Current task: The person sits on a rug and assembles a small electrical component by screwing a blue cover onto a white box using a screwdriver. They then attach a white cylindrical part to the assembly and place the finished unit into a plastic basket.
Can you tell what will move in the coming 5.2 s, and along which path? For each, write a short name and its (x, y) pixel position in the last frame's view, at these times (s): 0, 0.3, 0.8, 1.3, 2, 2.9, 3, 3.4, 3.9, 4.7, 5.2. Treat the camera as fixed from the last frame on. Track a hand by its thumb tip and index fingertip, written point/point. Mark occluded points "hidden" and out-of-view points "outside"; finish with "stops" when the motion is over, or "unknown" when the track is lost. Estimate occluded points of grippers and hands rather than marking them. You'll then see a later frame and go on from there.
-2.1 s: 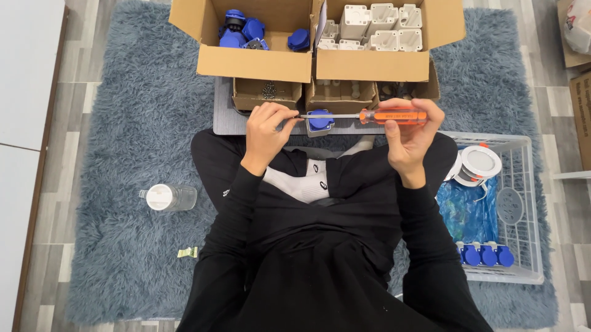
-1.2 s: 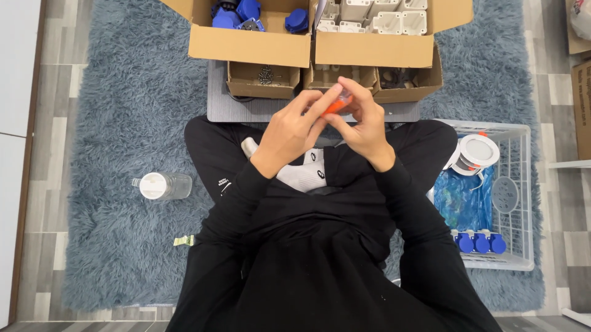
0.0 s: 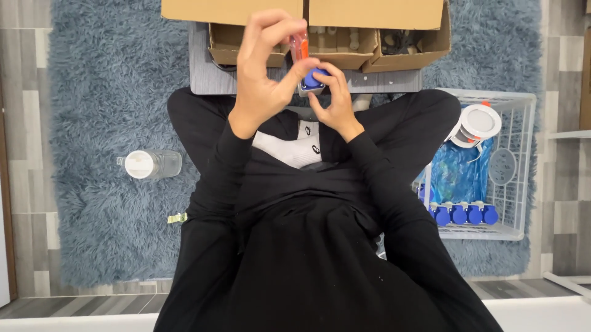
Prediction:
left hand: (317, 59)/(304, 26) (302, 47)/(310, 23) (300, 51)/(312, 22) (315, 57)/(316, 24) (291, 48)/(306, 14) (315, 59)/(311, 19) (314, 56)/(308, 20) (316, 58)/(310, 19) (308, 54)/(309, 16) (310, 54)/(313, 20) (309, 49)/(315, 16)

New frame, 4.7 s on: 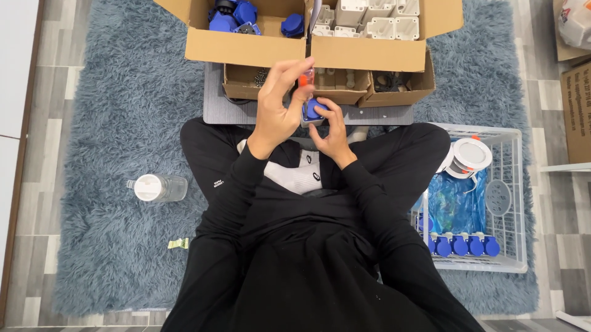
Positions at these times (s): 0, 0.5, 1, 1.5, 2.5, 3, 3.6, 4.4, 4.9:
orange-handled screwdriver: (306, 81) (310, 84) (312, 82) (316, 81) (246, 46) (257, 67) (241, 66) (219, 65) (205, 64)
white socket box with blue cover: (314, 112) (314, 111) (315, 111) (314, 112) (312, 111) (312, 111) (312, 112) (300, 113) (300, 113)
left hand: (310, 89)/(313, 62) (310, 85)/(314, 59) (316, 91)/(319, 64) (317, 92)/(324, 65) (262, 55)/(234, 26) (270, 73)/(252, 50) (253, 70)/(225, 51) unknown
right hand: (311, 126)/(317, 109) (311, 125)/(317, 108) (310, 126)/(316, 108) (303, 123)/(316, 109) (303, 119)/(317, 108) (303, 119)/(316, 107) (303, 121)/(316, 110) (281, 95)/(286, 75) (272, 81)/(270, 73)

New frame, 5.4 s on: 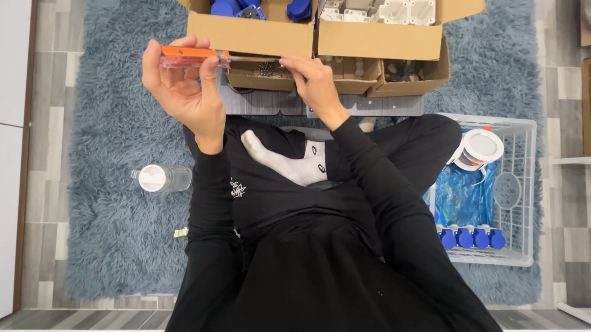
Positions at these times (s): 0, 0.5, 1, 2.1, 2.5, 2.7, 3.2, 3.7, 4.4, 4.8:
orange-handled screwdriver: (203, 58) (204, 63) (205, 66) (213, 62) (232, 56) (237, 52) (255, 49) (292, 41) (303, 39) (306, 39)
small metal screw: (281, 61) (294, 67) (301, 70) (305, 87) (302, 92) (301, 90) (301, 94) (305, 97) hidden hidden
left hand: (217, 58)/(155, 45) (214, 63)/(150, 49) (215, 66)/(149, 48) (226, 63)/(159, 40) (251, 61)/(200, 30) (254, 57)/(205, 25) (272, 51)/(240, 24) (307, 51)/(291, 19) (307, 35)/(304, 4) (310, 37)/(306, 6)
right hand: (292, 70)/(282, 62) (299, 70)/(297, 63) (306, 75)/(307, 64) (313, 103)/(315, 89) (305, 112)/(306, 108) (303, 112)/(305, 109) (306, 110)/(311, 114) stops

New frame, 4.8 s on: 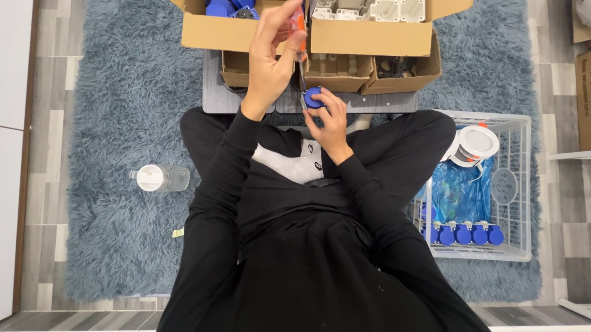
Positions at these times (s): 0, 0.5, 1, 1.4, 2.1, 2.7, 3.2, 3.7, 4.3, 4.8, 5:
orange-handled screwdriver: (300, 37) (304, 39) (305, 42) (307, 43) (306, 38) (308, 40) (307, 42) (241, 77) (267, 185) (295, 161) (295, 157)
left hand: (303, 35)/(299, 6) (307, 37)/(305, 7) (304, 39)/(309, 12) (307, 38)/(313, 11) (311, 36)/(314, 10) (321, 47)/(316, 14) (317, 52)/(313, 24) (260, 90)/(234, 55) (278, 191)/(277, 174) (303, 159)/(310, 158) (298, 152)/(310, 154)
right hand: (306, 110)/(311, 115) (305, 111)/(311, 114) (305, 110)/(311, 114) (306, 110)/(312, 115) (306, 110)/(312, 114) (306, 110)/(312, 114) (307, 109)/(313, 113) (307, 106)/(312, 112) (311, 117)/(319, 112) (291, 201)/(289, 194) (305, 185)/(305, 200)

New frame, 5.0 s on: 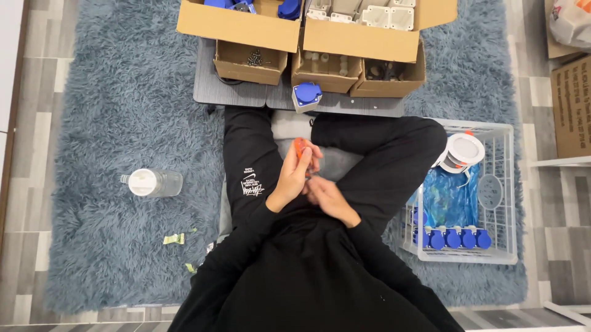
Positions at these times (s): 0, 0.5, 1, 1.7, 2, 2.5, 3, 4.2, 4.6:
orange-handled screwdriver: (302, 153) (402, 131) (410, 132) (341, 150) (335, 144) (304, 158) hidden (308, 150) (308, 150)
white socket box with blue cover: (307, 96) (307, 96) (307, 96) (307, 96) (307, 96) (307, 96) (307, 96) (319, 113) (332, 128)
low grey table: (286, 98) (286, 98) (296, 91) (301, 85) (303, 84) (307, 77) stops
left hand: (307, 146)/(318, 150) (223, 107)/(229, 109) (284, 97)/(276, 99) (283, 87)/(282, 89) (280, 96)/(282, 101) (274, 124)/(284, 125) (315, 175)/(316, 168) (322, 125)/(310, 102) (328, 143)/(326, 120)
right hand: (310, 181)/(308, 196) (396, 156)/(385, 161) (397, 156)/(385, 161) (333, 178)/(330, 187) (329, 175)/(332, 186) (320, 178)/(319, 179) (318, 180)/(321, 179) (329, 139)/(330, 133) (319, 147)/(342, 118)

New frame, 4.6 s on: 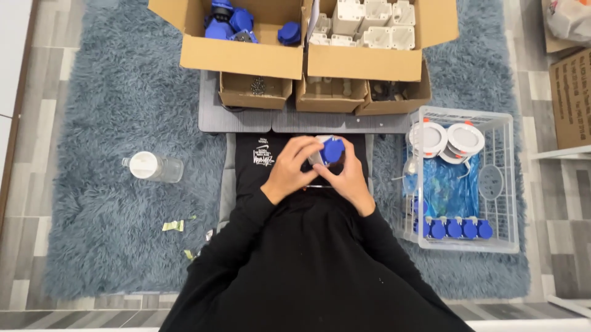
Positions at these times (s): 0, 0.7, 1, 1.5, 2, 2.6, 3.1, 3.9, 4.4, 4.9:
white socket box with blue cover: (328, 151) (319, 173) stops
left hand: (324, 166)/(322, 146) (307, 166)/(314, 148) (316, 179)/(316, 151) (306, 169)/(317, 158) (319, 192)/(319, 155) (316, 188)/(315, 153) (316, 182)/(317, 160) (313, 184)/(313, 152) (315, 190)/(314, 158) (318, 193)/(317, 158)
right hand: (316, 169)/(338, 141) (312, 192)/(324, 157) (317, 193)/(328, 151) (319, 192)/(326, 166) (324, 184)/(332, 154) (320, 187)/(330, 156) stops

